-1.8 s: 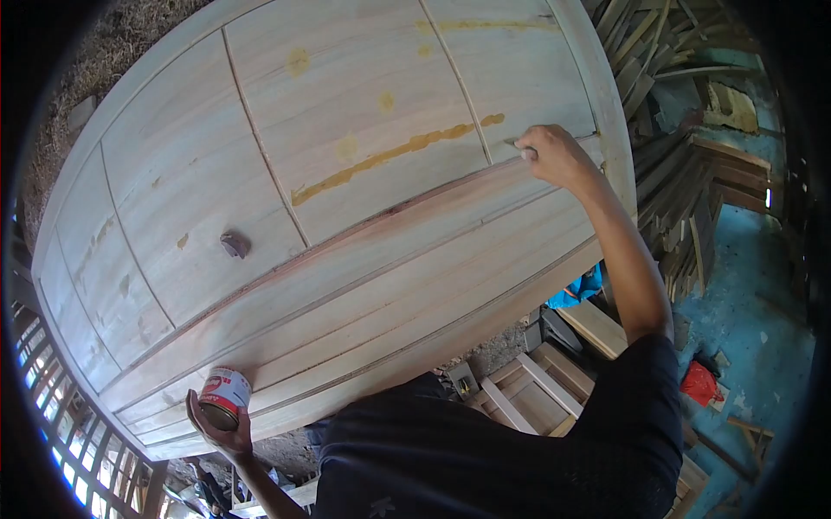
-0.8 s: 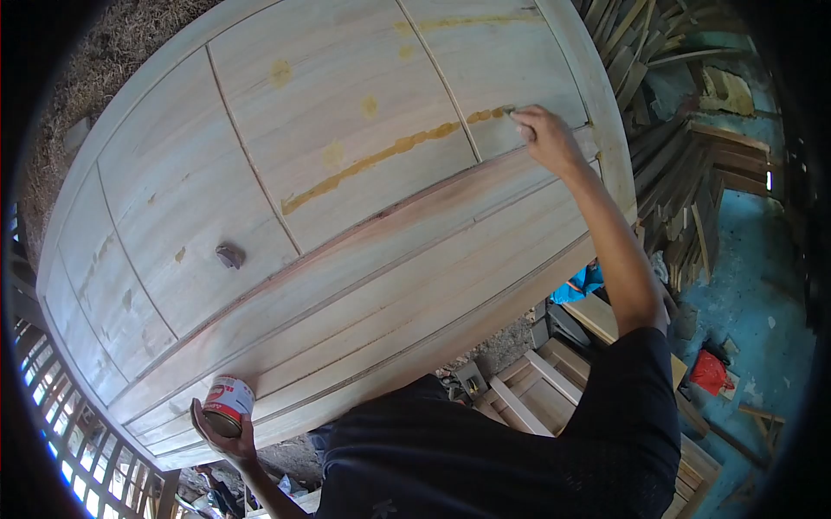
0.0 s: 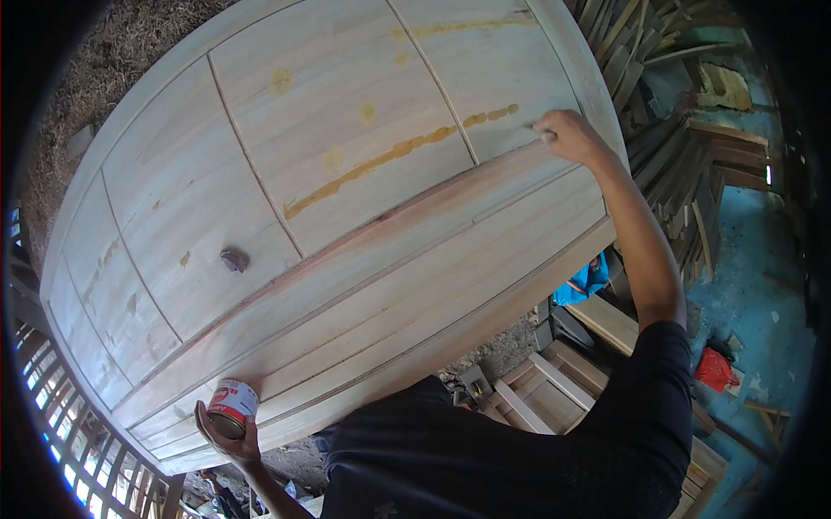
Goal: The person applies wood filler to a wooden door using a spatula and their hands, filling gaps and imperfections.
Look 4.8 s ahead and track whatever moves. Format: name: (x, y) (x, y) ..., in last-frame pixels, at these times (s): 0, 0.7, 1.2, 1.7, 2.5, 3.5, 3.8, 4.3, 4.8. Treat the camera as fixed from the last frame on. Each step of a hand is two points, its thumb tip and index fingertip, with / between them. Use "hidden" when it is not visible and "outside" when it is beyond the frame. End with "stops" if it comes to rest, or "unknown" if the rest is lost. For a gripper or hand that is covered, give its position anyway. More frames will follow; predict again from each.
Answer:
red and white wood filler can: (234, 402) (236, 402) (229, 403) (223, 403) (222, 403) (216, 396) (218, 396) (221, 391) (221, 399)
small spatula with a stained handle: (540, 131) (550, 107) (508, 139) (339, 57) (329, 60) outside outside outside (230, 8)
right hand: (550, 136)/(538, 125) (552, 124)/(542, 114) (520, 145)/(510, 140) (355, 63)/(340, 52) (346, 75)/(337, 76) outside outside outside (241, 7)/(227, 9)

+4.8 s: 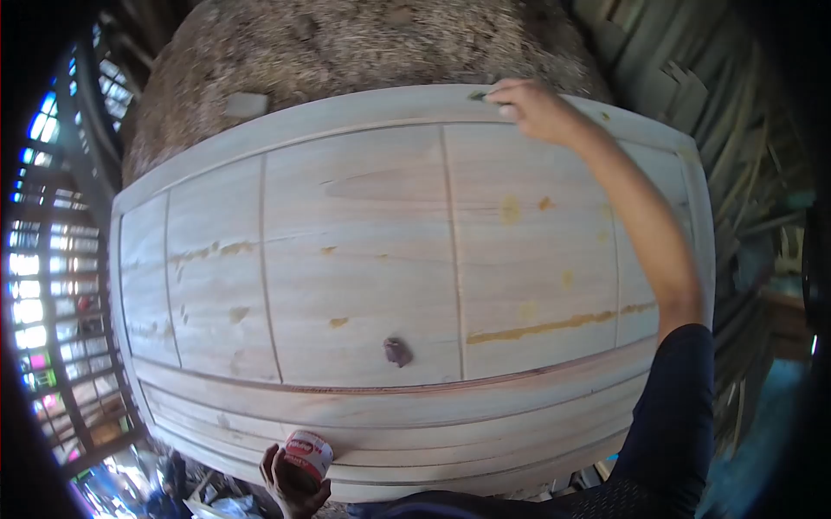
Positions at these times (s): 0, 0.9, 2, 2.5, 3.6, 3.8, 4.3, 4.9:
small spatula with a stained handle: (495, 103) (379, 107) (297, 118) (258, 120) (369, 278) (402, 319) (557, 495) outside
left hand: (330, 483)/(282, 451) (325, 482)/(282, 449) (322, 483)/(281, 451) (322, 484)/(282, 453) (316, 488)/(276, 457) (315, 491)/(270, 461) (325, 484)/(275, 459) (319, 492)/(291, 477)
right hand: (506, 109)/(490, 100) (395, 100)/(382, 106) (305, 122)/(295, 120) (251, 119)/(251, 123) (316, 143)/(328, 140) (411, 335)/(400, 312) (544, 501)/(551, 476) outside

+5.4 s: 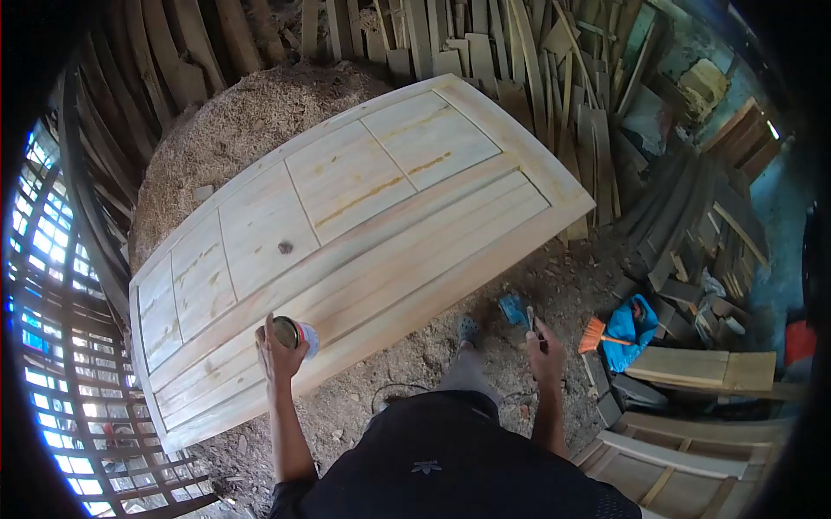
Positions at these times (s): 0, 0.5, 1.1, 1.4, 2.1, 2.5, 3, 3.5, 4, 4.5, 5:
red and white wood filler can: (300, 339) (420, 251) (433, 237) stops
round metal can lid: (283, 333) (429, 221) (447, 204) (448, 201) (439, 197) (375, 251) (363, 315) (361, 286) (366, 279) (358, 302) (382, 292)
small spatula with a stained handle: (536, 330) (556, 210) (556, 222) (565, 217) (529, 204) (446, 210) (432, 225) (440, 211) (432, 220) (436, 217) (443, 217)
left hand: (303, 345)/(269, 315) (432, 252)/(402, 218) (446, 234)/(422, 197) (457, 235)/(425, 201) (455, 231)/(418, 202) (377, 248)/(356, 257) (365, 316)/(351, 323) (375, 289)/(351, 300) (382, 282)/(356, 289) (374, 303)/(348, 312) (415, 301)/(377, 297)
right hand: (530, 335)/(536, 322) (552, 210)/(549, 204) (551, 224)/(548, 215) (562, 209)/(556, 205) (526, 191)/(519, 190) (458, 205)/(449, 207) (437, 213)/(441, 213) (443, 205)/(451, 207) (438, 211)/(437, 213) (441, 205)/(444, 207) (453, 219)/(441, 214)

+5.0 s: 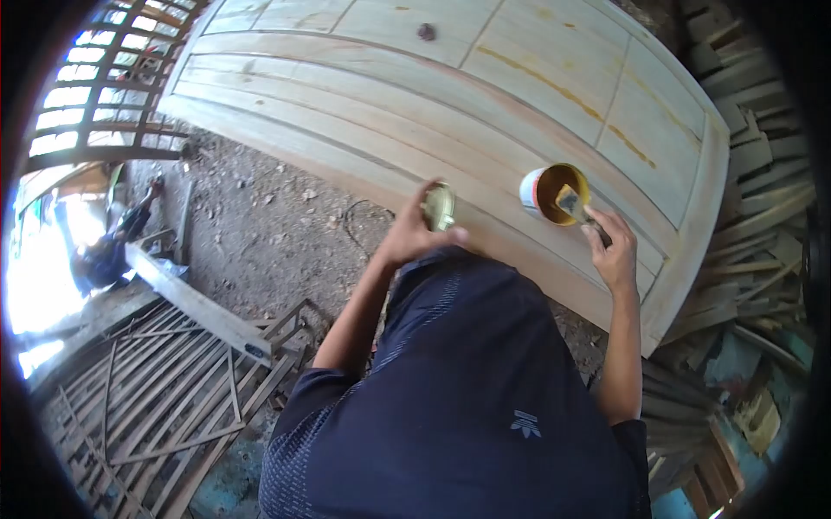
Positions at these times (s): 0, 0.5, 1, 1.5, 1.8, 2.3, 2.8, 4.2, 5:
round metal can lid: (439, 208) (490, 224) (541, 200) (573, 199) (562, 192) stops
small spatula with a stained handle: (583, 214) (581, 216) (591, 231) (619, 260) (625, 269) (653, 231) (647, 220) (584, 282) (590, 283)
left hand: (460, 234)/(442, 179) (505, 266)/(493, 189) (552, 242)/(549, 161) (578, 229)/(600, 178) (624, 269)/(626, 262) (643, 242)/(649, 220) (641, 238)/(647, 205) (586, 266)/(589, 252) (595, 263)/(590, 252)
right hand: (586, 228)/(586, 210) (592, 231)/(586, 217) (599, 230)/(585, 223) (627, 261)/(616, 250) (634, 270)/(637, 253) (642, 275)/(668, 243) (662, 282)/(676, 238) (694, 301)/(694, 285) (650, 289)/(657, 277)

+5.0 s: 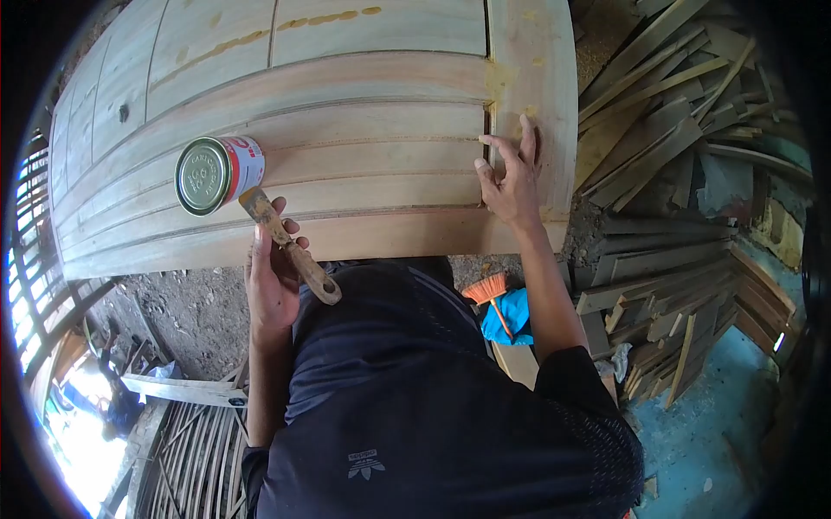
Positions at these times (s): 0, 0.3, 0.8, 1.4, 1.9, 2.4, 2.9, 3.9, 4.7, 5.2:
small spatula with a stained handle: (288, 244) (286, 237) (287, 237) (290, 233) (291, 230) (297, 227) (292, 229) hidden (301, 224) (304, 224)
right hand: (482, 162)/(485, 139) (481, 164)/(486, 139) (480, 166)/(486, 139) (468, 178)/(486, 150) (469, 168)/(484, 143) (469, 167)/(480, 145) (467, 172)/(478, 143) (454, 166)/(463, 144) (468, 163)/(486, 143) (470, 166)/(488, 144)

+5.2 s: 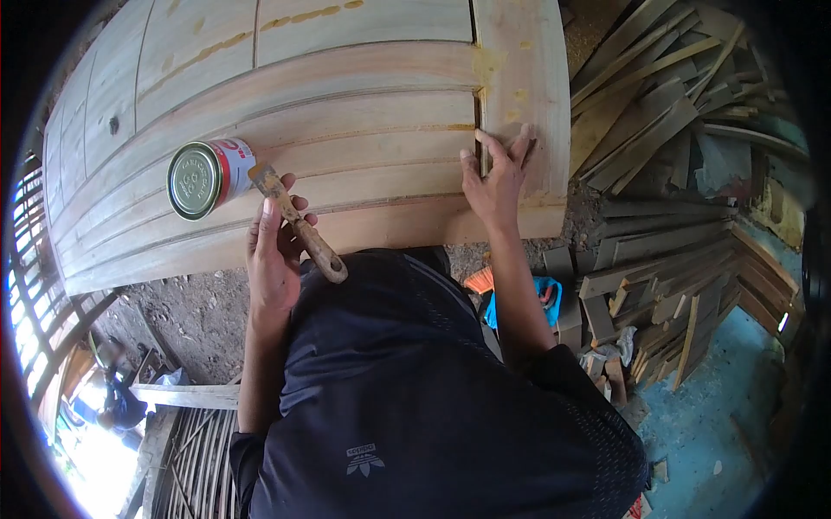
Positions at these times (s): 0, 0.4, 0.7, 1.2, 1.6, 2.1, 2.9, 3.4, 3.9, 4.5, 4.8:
small spatula with a stained handle: (296, 222) (336, 212) (329, 180) (352, 201) (328, 209) (326, 206) (324, 206) (323, 206) stops
left hand: (266, 204)/(287, 182) (310, 208)/(335, 175) (336, 208)/(354, 180) (341, 197)/(352, 172) (309, 201)/(321, 174) (304, 198)/(317, 172) unknown
right hand: (462, 154)/(479, 131) (414, 168)/(428, 126) (334, 199)/(323, 151) (362, 180)/(344, 156) (474, 149)/(475, 131) (455, 160)/(469, 129) (438, 160)/(454, 128) (446, 160)/(459, 127) (476, 151)/(475, 122) (445, 156)/(454, 126) (438, 163)/(448, 128)

